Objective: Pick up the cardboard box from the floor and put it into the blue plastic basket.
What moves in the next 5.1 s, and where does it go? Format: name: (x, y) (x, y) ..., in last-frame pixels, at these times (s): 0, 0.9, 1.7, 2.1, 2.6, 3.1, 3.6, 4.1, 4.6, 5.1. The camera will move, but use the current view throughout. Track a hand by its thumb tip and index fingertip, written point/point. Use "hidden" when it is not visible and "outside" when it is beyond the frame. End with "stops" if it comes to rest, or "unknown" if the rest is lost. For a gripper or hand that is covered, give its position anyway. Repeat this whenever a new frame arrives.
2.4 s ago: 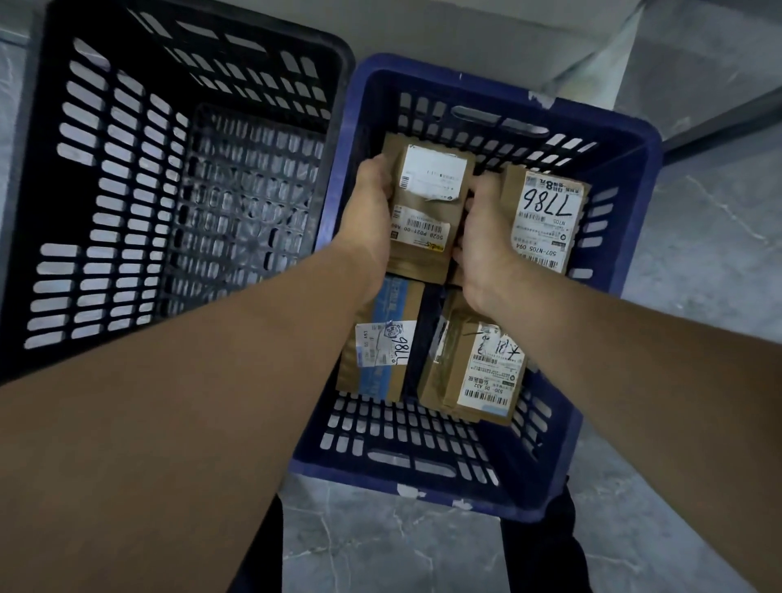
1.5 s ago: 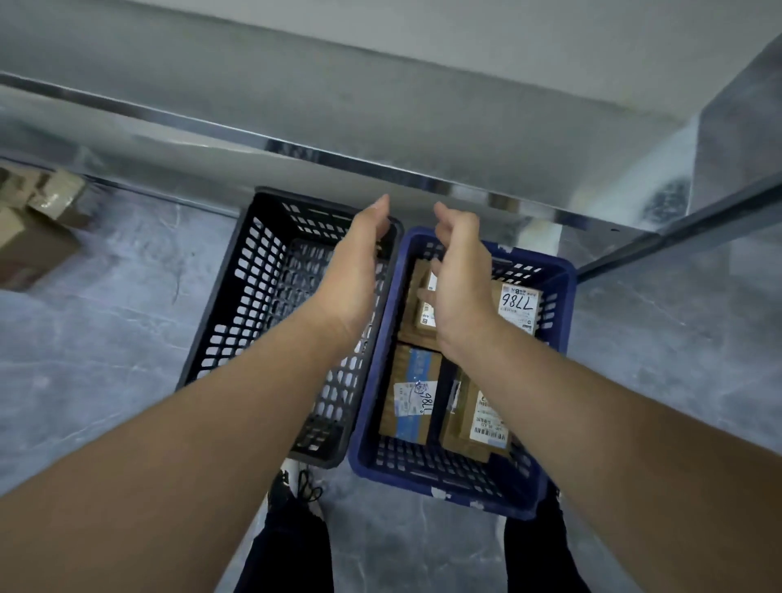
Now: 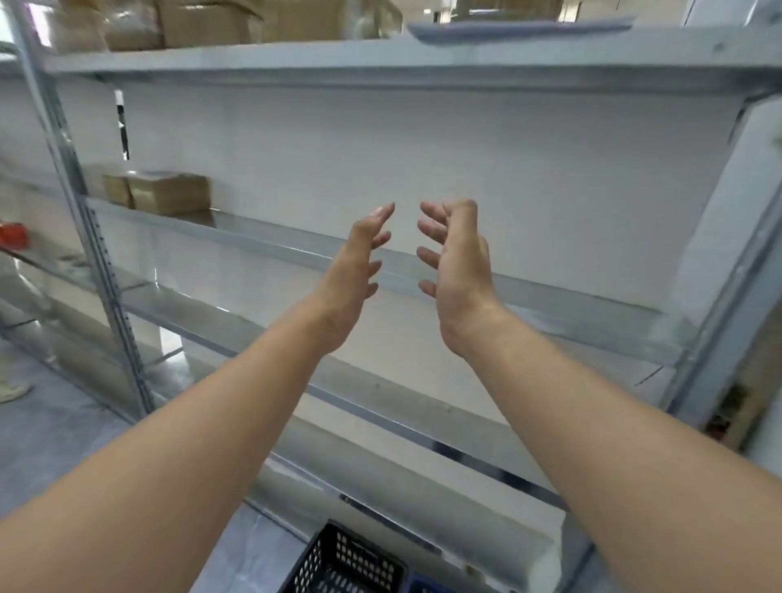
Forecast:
left hand: (381, 209)/(398, 199) (160, 124)/(206, 128) outside outside outside outside outside/(26, 322) (82, 368)/(94, 377) (92, 439)/(105, 450) (105, 493)/(116, 499)
right hand: (447, 205)/(411, 206) (333, 139)/(279, 160) outside outside outside outside (46, 316)/(40, 325) (121, 379)/(111, 386) (131, 456)/(117, 459) (140, 491)/(128, 502)

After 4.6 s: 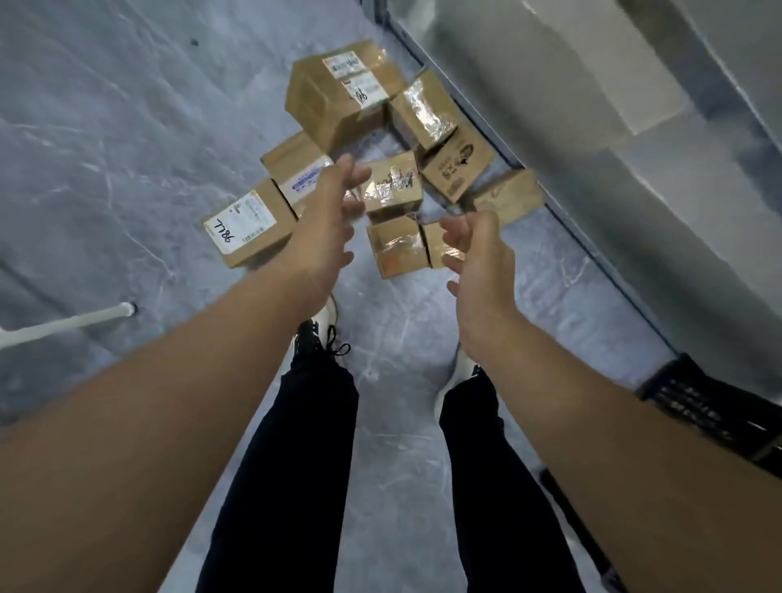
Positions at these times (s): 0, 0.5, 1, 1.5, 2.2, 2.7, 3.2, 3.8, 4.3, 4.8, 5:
taped cardboard box with J4-J06 label: (397, 247) (397, 247) (391, 259) (377, 273) (417, 184) outside hidden hidden hidden hidden hidden
left hand: (351, 154)/(381, 171) (366, 222)/(384, 231) (358, 228)/(381, 243) (315, 236)/(354, 254) (325, 151)/(400, 190) unknown
right hand: (469, 223)/(437, 234) (433, 231)/(411, 245) (419, 235)/(404, 252) (409, 261)/(395, 280) (462, 222)/(459, 227) (570, 25)/outside unknown

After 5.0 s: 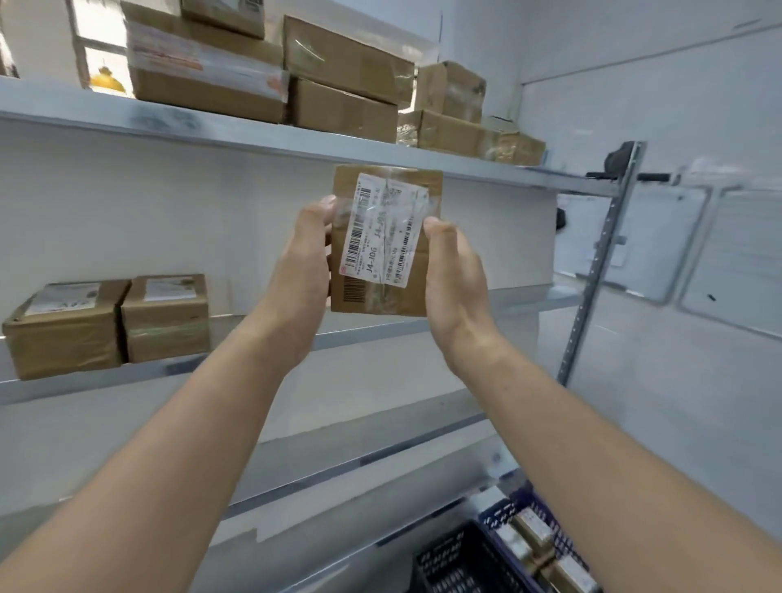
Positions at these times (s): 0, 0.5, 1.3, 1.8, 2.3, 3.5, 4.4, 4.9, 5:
taped cardboard box with J4-J06 label: (385, 241) (601, 257) outside (755, 326) (737, 322) (609, 374) (579, 470) (577, 549) (577, 562)
left hand: (327, 193)/(385, 207) (545, 197)/(610, 221) outside (728, 297)/(734, 307) (718, 305)/(719, 310) (601, 362)/(601, 363) (572, 455)/(576, 457) (566, 535)/(578, 534) (567, 549)/(580, 547)
right hand: (430, 217)/(407, 230) (652, 228)/(601, 236) outside outside/(764, 319) (754, 311)/(735, 319) (617, 362)/(607, 367) (586, 451)/(584, 460) (580, 516)/(579, 538) (579, 527)/(578, 551)

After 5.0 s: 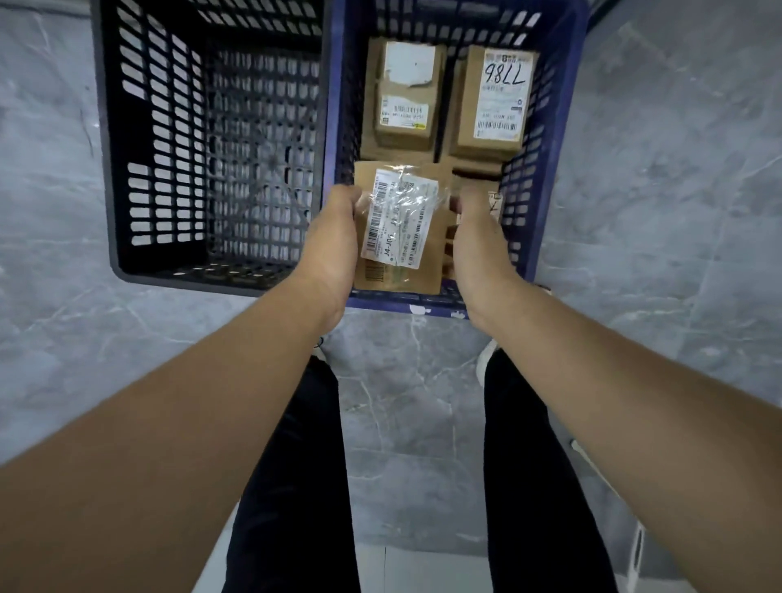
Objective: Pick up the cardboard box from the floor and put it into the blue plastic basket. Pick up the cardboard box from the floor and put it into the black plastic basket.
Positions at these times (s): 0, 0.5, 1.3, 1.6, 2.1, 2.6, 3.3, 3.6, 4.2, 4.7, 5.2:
left hand: (357, 194)/(387, 221) (366, 185)/(383, 199) (374, 177)/(402, 194) (374, 146)/(390, 167) outside unknown
right hand: (462, 185)/(423, 216) (426, 193)/(414, 204) (421, 183)/(400, 197) (427, 153)/(404, 169) outside unknown

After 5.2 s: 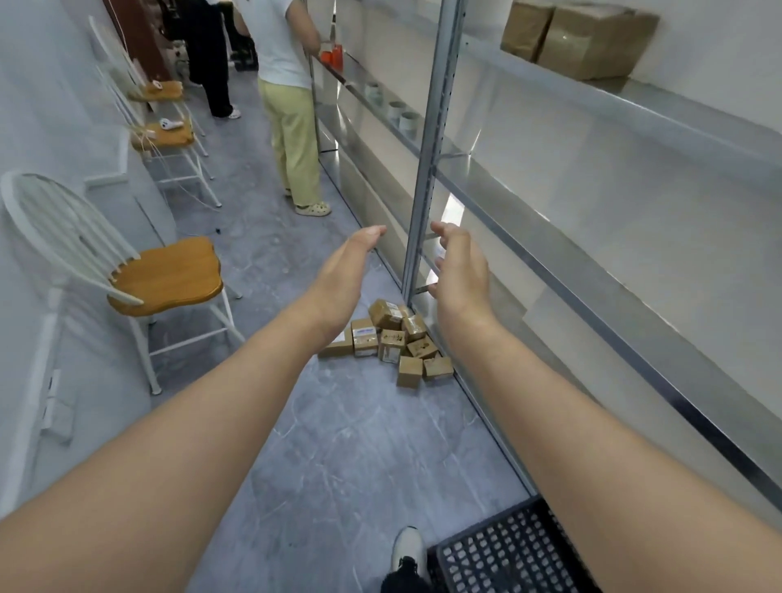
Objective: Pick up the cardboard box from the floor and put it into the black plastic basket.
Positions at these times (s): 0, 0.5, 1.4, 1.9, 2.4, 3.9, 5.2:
cardboard box with handwritten 3644: (409, 373) (409, 373) (409, 373) (409, 373) (409, 373) (408, 304) outside
left hand: (369, 228)/(385, 223) (420, 210)/(424, 220) (410, 253)/(419, 257) (406, 304)/(409, 314) (400, 340)/(406, 342) (398, 275)/(405, 283) outside
right hand: (447, 230)/(425, 219) (460, 214)/(445, 215) (432, 264)/(422, 274) (426, 320)/(421, 320) (425, 352)/(421, 359) (421, 295)/(416, 294) outside

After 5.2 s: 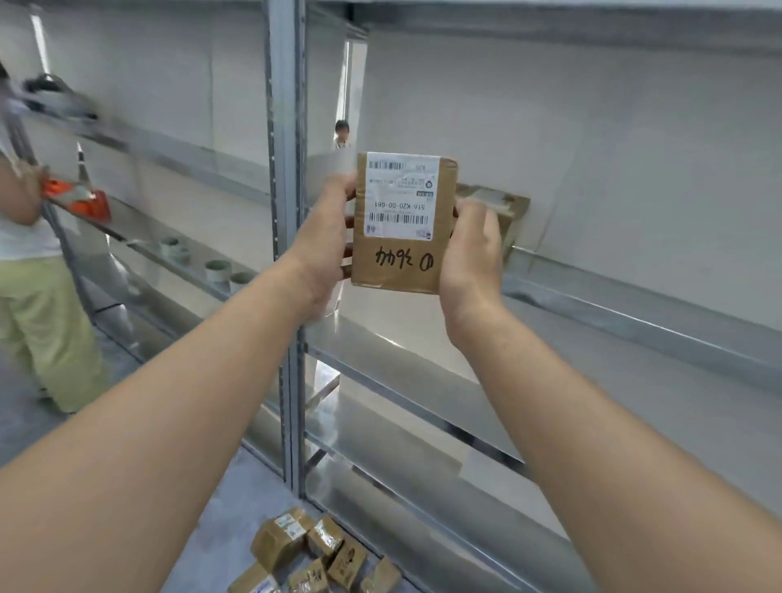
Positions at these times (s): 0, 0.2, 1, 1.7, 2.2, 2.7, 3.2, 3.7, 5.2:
cardboard box with handwritten 3644: (403, 224) (446, 153) outside hidden hidden hidden hidden hidden outside
left hand: (359, 165)/(402, 196) (399, 69)/(445, 113) outside unknown
right hand: (462, 203)/(438, 218) (524, 136)/(495, 156) outside unknown

